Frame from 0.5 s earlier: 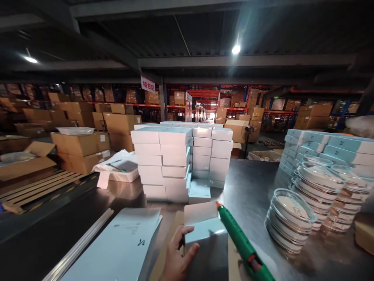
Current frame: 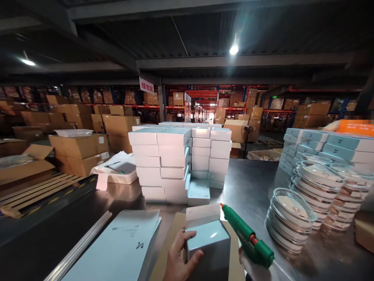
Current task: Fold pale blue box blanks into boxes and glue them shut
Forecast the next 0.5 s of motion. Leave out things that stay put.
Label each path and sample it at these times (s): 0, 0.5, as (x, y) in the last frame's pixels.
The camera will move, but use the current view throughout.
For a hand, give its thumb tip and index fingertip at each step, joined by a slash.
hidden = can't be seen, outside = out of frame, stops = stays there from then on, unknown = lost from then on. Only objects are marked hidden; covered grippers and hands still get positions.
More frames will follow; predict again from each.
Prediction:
left hand: (198, 249)/(194, 235) (191, 243)/(191, 231)

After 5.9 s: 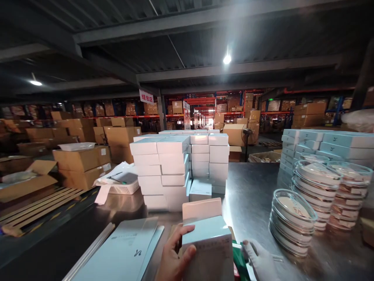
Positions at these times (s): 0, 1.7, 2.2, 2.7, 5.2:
pale blue cardboard box: (207, 244) (206, 225) (215, 264) (202, 263) (203, 259)
green hot glue gun: (240, 261) (237, 253) stops
round clear-lidded container: (294, 208) (296, 192) (220, 233) hidden hidden
left hand: (195, 245)/(193, 230) (192, 245)/(182, 223) (202, 276)/(194, 257) (191, 269)/(194, 251) (191, 253)/(191, 242)
right hand: (242, 237)/(239, 246) (290, 193)/(293, 197) (238, 231)/(233, 217) (219, 247)/(212, 236) (214, 232)/(210, 221)

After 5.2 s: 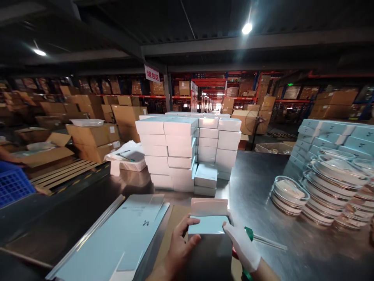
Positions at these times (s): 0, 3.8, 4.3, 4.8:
pale blue cardboard box: (209, 242) (190, 227) (197, 229) (203, 229)
left hand: (199, 236)/(198, 224) (177, 227)/(177, 210) (195, 237)/(191, 216) (188, 228)/(190, 213)

